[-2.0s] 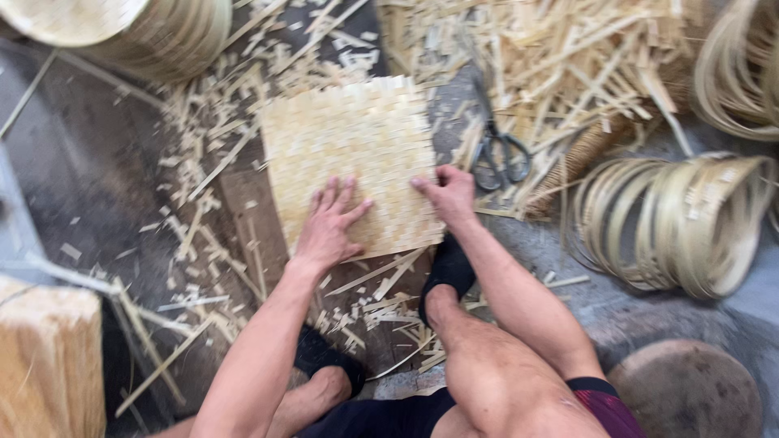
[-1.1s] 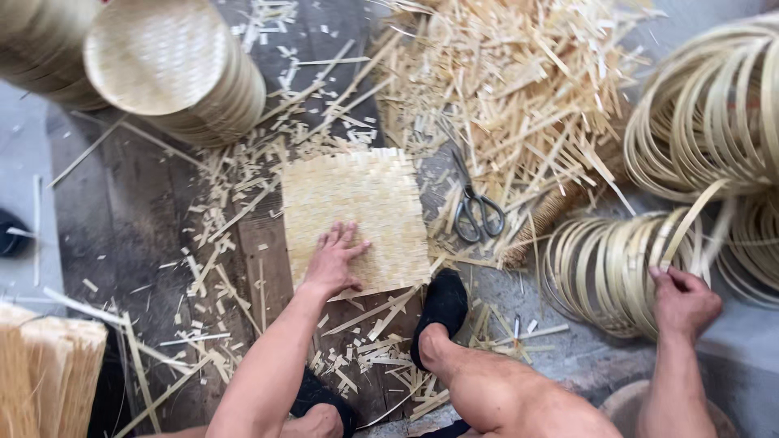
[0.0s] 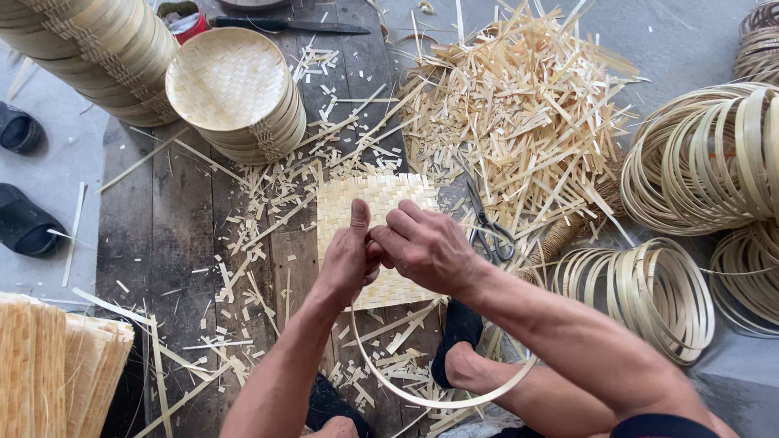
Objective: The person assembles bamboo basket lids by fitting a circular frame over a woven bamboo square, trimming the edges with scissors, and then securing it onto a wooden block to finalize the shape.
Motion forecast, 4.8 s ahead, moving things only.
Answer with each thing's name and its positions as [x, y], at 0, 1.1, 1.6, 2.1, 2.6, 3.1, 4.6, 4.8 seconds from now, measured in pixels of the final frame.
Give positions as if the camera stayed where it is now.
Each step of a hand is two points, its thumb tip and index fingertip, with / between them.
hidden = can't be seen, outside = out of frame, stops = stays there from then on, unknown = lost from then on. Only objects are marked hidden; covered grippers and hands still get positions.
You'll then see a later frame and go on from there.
woven bamboo square mat: [377, 237] [377, 237] [377, 237] [377, 237] [377, 237] [377, 237] [361, 233] [362, 239]
thin bamboo hoop: [444, 319] [387, 257] [374, 235] [371, 255] [368, 249] [369, 248] [363, 243] [362, 245]
left hand: [354, 206]/[372, 261] [321, 203]/[323, 223] [300, 203]/[311, 218] [319, 261]/[315, 247] [319, 262]/[312, 256] [319, 257]/[314, 256] [358, 202]/[356, 204] [356, 201]/[356, 208]
right hand: [381, 249]/[383, 237] [443, 193]/[436, 215] [445, 198]/[434, 213] [419, 243]/[422, 231] [416, 236]/[422, 234] [418, 236]/[422, 234] [354, 245]/[356, 225] [367, 200]/[368, 200]

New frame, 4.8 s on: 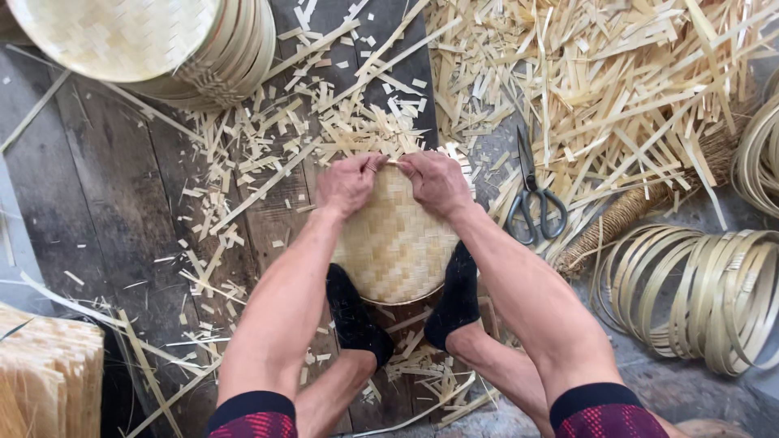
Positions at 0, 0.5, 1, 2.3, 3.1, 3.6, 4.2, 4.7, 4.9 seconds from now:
woven bamboo square mat: [392, 229] [392, 228] [396, 235] [405, 231] [393, 241] [400, 253] [395, 248] [399, 254] [397, 259]
thin bamboo hoop: [392, 231] [391, 230] [395, 235] [395, 237] [393, 248] [398, 255] [392, 250] [396, 252] [397, 255]
metal scissors: [532, 192] [532, 192] [532, 192] [503, 164] [515, 242] [517, 250] [465, 228] [470, 219] [464, 216]
round wooden block with handle: hidden hidden hidden [394, 236] [396, 247] [399, 255] [394, 249] [398, 252] [398, 255]
left hand: [380, 160]/[380, 164] [386, 159]/[382, 173] [353, 162]/[351, 186] [416, 265]/[369, 204] [428, 264]/[390, 194] [409, 291]/[425, 219] [436, 239]/[368, 206] [442, 268]/[398, 210] [439, 283]/[410, 216]
right hand: [398, 164]/[400, 159] [433, 162]/[433, 185] [438, 161]/[436, 186] [513, 208]/[538, 190] [497, 262]/[507, 269] [503, 262]/[516, 264] [475, 238]/[492, 231] [482, 229]/[501, 220] [480, 226]/[494, 222]

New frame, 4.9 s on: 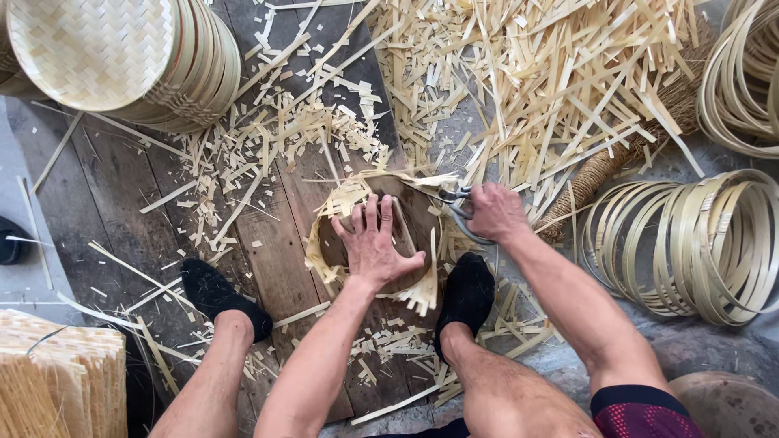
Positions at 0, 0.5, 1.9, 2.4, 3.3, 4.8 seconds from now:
metal scissors: [450, 197] [464, 190] [457, 208] [453, 210] [420, 196] [442, 199]
left hand: [422, 260]/[385, 198] [412, 248]/[347, 207] [374, 286]/[375, 206] [407, 253]/[334, 212] [380, 290]/[382, 205] [383, 286]/[384, 203]
right hand: [467, 206]/[482, 200] [473, 203]/[493, 197] [468, 209]/[483, 198] [458, 202]/[475, 195] [452, 211]/[466, 186] [477, 193]/[477, 189]

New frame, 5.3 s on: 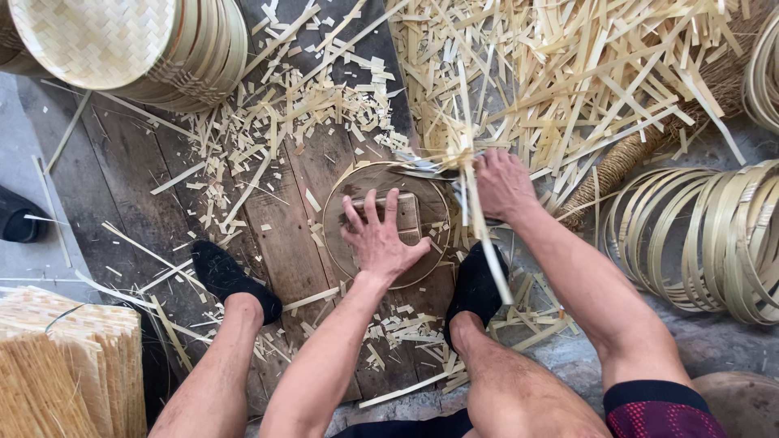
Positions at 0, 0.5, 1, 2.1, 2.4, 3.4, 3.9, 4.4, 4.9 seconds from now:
woven bamboo square mat: [386, 225] [385, 224] [390, 237] [402, 222] [401, 220] [409, 192] [366, 218] [308, 220] [380, 208]
thin bamboo hoop: [386, 225] [385, 224] [390, 237] [402, 222] [401, 220] [411, 192] [366, 218] [308, 220] [380, 208]
metal scissors: [453, 178] [525, 158] [524, 165] stops
round wooden block with handle: [387, 224] [387, 226] [391, 240] [400, 223] [400, 223] [424, 215] [432, 231] [407, 208] [394, 219]
left hand: [430, 247]/[394, 189] [404, 207]/[376, 164] [405, 175]/[396, 173] [360, 258]/[368, 254] [374, 261]/[378, 258] [386, 218]/[376, 183] [310, 201]/[318, 187] [214, 189]/[239, 190] [339, 149]/[339, 148]
right hand: [464, 184]/[482, 163] [511, 168]/[523, 167] [444, 214]/[447, 216] [456, 247]/[451, 247] [454, 240]/[451, 243] [404, 256]/[464, 167] [443, 268]/[473, 180] [467, 208]/[440, 211] [466, 244]/[462, 233]

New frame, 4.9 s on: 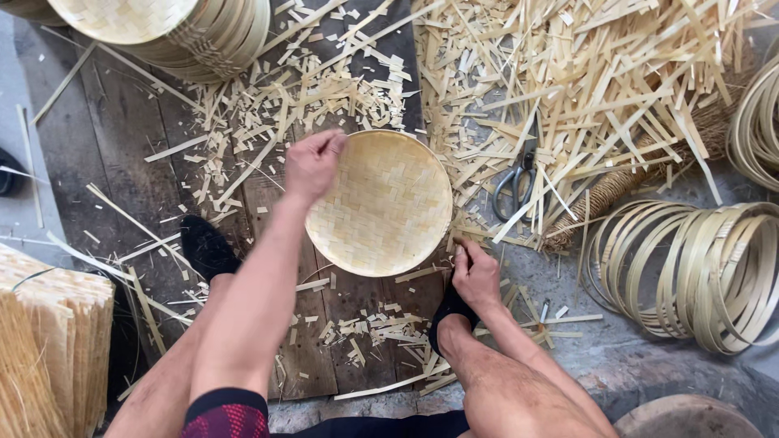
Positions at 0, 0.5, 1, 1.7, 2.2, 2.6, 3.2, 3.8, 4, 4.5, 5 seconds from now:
woven bamboo square mat: [379, 203] [407, 153] outside outside stops
thin bamboo hoop: [379, 203] [407, 153] outside outside stops
round wooden block with handle: [395, 212] [381, 222] [381, 222] [381, 222] [381, 222] [381, 222] [381, 222] hidden hidden hidden hidden
woven bamboo square mat: hidden hidden hidden hidden outside outside outside [407, 206] [407, 205] [407, 196] [404, 196]
left hand: [346, 139]/[345, 139] [382, 227]/[393, 209] [161, 32]/[176, 22] [118, 200]/[30, 145] [11, 406]/outside [65, 395]/[15, 405] outside [342, 213]/[336, 202] [341, 213]/[331, 203] [405, 269]/[420, 224] [405, 269]/[416, 225]
right hand: [457, 249]/[454, 238] [463, 257]/[461, 251] [464, 255]/[461, 249] [466, 245]/[466, 241] [466, 235]/[468, 229] [465, 224]/[469, 222] [465, 216]/[468, 209] [463, 209]/[469, 199] [463, 207]/[468, 199] [465, 203]/[473, 198] [447, 189]/[476, 153]

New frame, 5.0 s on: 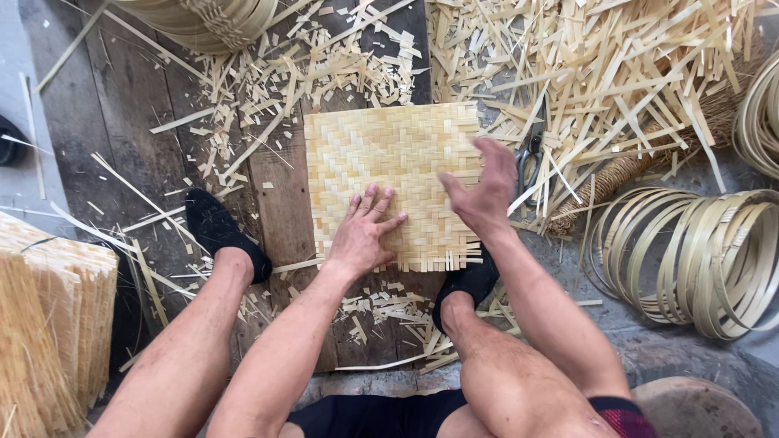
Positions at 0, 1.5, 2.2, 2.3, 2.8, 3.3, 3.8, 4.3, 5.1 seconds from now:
woven bamboo square mat: [393, 186] [408, 194] stops
thin bamboo hoop: hidden [754, 265] [428, 287] [395, 326] [362, 340] [435, 353] [378, 223] [383, 221] [414, 178]
left hand: [393, 259]/[406, 215] [424, 217]/[412, 175] [415, 213]/[452, 208] [407, 262]/[427, 230] [310, 278]/[331, 225] [281, 208]/[334, 266] [223, 194]/[261, 207] [246, 169]/[264, 207] [278, 158]/[301, 195]
right hand: [437, 178]/[467, 142] [689, 266]/[699, 264] [465, 284]/[460, 259] [428, 277]/[416, 257] [349, 273]/[364, 246] [340, 268]/[336, 262] [538, 137]/[482, 150] [514, 142]/[495, 183] [568, 104]/[562, 159]

